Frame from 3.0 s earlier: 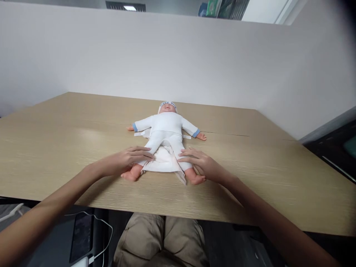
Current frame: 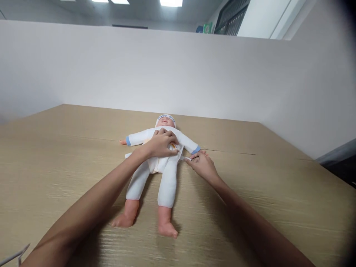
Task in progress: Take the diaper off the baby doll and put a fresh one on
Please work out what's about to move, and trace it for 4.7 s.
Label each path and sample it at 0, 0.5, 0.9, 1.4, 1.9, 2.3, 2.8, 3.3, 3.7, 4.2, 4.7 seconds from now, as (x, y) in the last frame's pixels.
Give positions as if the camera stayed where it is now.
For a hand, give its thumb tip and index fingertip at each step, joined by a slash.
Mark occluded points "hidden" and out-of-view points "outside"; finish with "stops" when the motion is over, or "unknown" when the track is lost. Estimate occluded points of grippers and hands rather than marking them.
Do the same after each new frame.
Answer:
white disposable diaper with orange print: (162, 159) (161, 160) (159, 160) (159, 159) (157, 153) (160, 154) (159, 156) (158, 155) (159, 155) (156, 155) (160, 156)
left hand: (178, 152)/(178, 145) (180, 157)/(178, 145) (179, 156)/(177, 138) (177, 155)/(179, 136) (135, 147)/(131, 148) (136, 149)/(127, 153) (137, 134)/(132, 143) (153, 132)/(146, 141) (151, 133)/(149, 135) (145, 130)/(144, 131) (155, 175)/(148, 172)
right hand: (186, 159)/(191, 160) (184, 150)/(192, 156) unknown

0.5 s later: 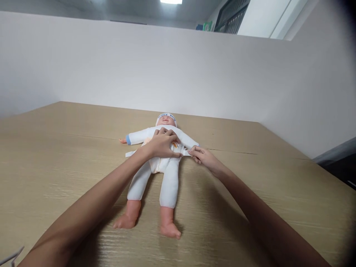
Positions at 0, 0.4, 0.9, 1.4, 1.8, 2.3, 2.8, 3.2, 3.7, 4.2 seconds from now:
white disposable diaper with orange print: (162, 159) (160, 160) (161, 158) (158, 152) (161, 153) (161, 155) (160, 154) (160, 154) (158, 154) (161, 155)
left hand: (181, 156)/(180, 144) (181, 155)/(179, 137) (179, 154)/(181, 134) (136, 146)/(132, 147) (137, 148)/(128, 152) (138, 133)/(133, 142) (154, 131)/(147, 139) (153, 131)/(150, 133) (146, 129)/(145, 130) (157, 174)/(150, 171)

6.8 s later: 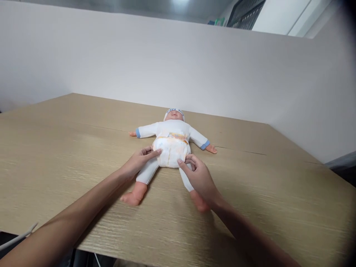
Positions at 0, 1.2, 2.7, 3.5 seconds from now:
baby doll in white outfit: (172, 132) (172, 133) outside outside
white disposable diaper with orange print: (170, 151) (170, 152) outside outside
left hand: (163, 149)/(162, 153) (157, 131)/(149, 133) unknown
right hand: (178, 158)/(180, 162) (191, 136)/(193, 138) outside outside

